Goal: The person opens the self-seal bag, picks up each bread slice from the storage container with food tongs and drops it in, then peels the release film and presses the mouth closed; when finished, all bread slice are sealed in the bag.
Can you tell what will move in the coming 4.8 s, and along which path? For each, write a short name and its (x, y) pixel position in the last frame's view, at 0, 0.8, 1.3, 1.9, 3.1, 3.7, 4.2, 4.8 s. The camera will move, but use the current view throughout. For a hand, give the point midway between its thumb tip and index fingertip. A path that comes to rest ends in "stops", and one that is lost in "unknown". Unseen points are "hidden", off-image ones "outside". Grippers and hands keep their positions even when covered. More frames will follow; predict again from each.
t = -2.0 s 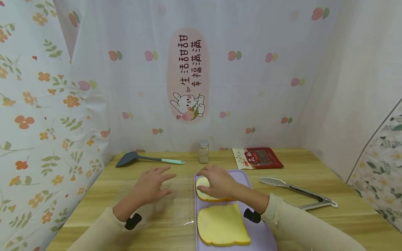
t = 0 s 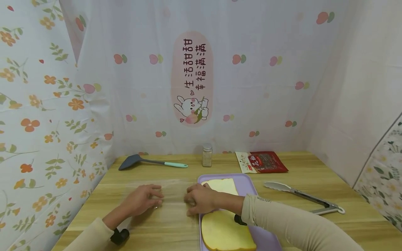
left hand: (164, 200) (161, 195) stops
right hand: (187, 209) (186, 211) (184, 209) (186, 214) (185, 213) (190, 209) (200, 209) (221, 204)

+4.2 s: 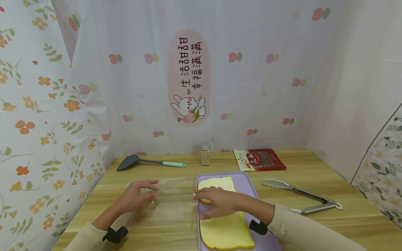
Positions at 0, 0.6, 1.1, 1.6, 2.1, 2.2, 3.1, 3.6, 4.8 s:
white-tipped food tongs: (304, 198) (304, 198) (304, 198) (304, 198) (304, 198) (304, 198) (301, 199) (299, 198) (277, 218)
right hand: (198, 208) (218, 202) (252, 200) (279, 198) (298, 198) (300, 199) (297, 199) (296, 199) (274, 220)

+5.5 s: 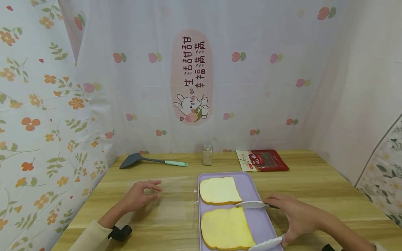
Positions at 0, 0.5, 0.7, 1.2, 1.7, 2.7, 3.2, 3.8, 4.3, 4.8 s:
white-tipped food tongs: (278, 222) (273, 221) (273, 221) (273, 221) (273, 220) (273, 217) (275, 220) (273, 219) (271, 219) (270, 219)
right hand: (272, 223) (267, 222) (267, 222) (268, 222) (268, 222) (268, 220) (269, 220) (266, 220) (265, 220) (262, 220)

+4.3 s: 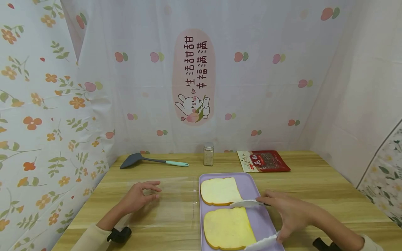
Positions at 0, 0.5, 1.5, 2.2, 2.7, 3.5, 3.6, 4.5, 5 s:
white-tipped food tongs: (273, 220) (272, 221) (270, 217) (260, 204) (247, 198) (229, 194) (226, 193) (213, 192) (205, 193)
yellow bread slice: (229, 229) (227, 228) (225, 225) (216, 208) (207, 199) (190, 197) (188, 197) (177, 195) (170, 198)
right hand: (267, 221) (264, 222) (262, 220) (253, 207) (242, 199) (224, 195) (221, 195) (208, 193) (202, 195)

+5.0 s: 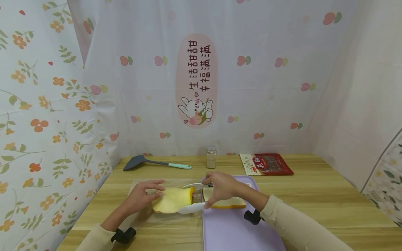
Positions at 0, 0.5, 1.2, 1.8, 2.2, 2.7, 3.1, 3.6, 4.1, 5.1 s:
white-tipped food tongs: (208, 195) (204, 195) (203, 194) (202, 196) (202, 197) (204, 197) (210, 198) (226, 198) (247, 202) (265, 196)
right hand: (204, 198) (200, 197) (198, 197) (198, 198) (199, 198) (199, 199) (205, 201) (222, 201) (243, 204) (260, 198)

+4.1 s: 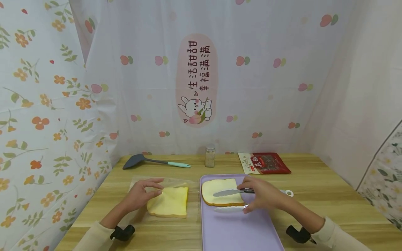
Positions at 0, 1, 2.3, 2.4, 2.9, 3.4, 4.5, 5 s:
white-tipped food tongs: (245, 199) (263, 194) (261, 187) (261, 188) (257, 186) (256, 187) (254, 186) (258, 186)
right hand: (242, 202) (258, 196) (257, 188) (256, 188) (253, 188) (252, 188) (249, 189) (253, 188)

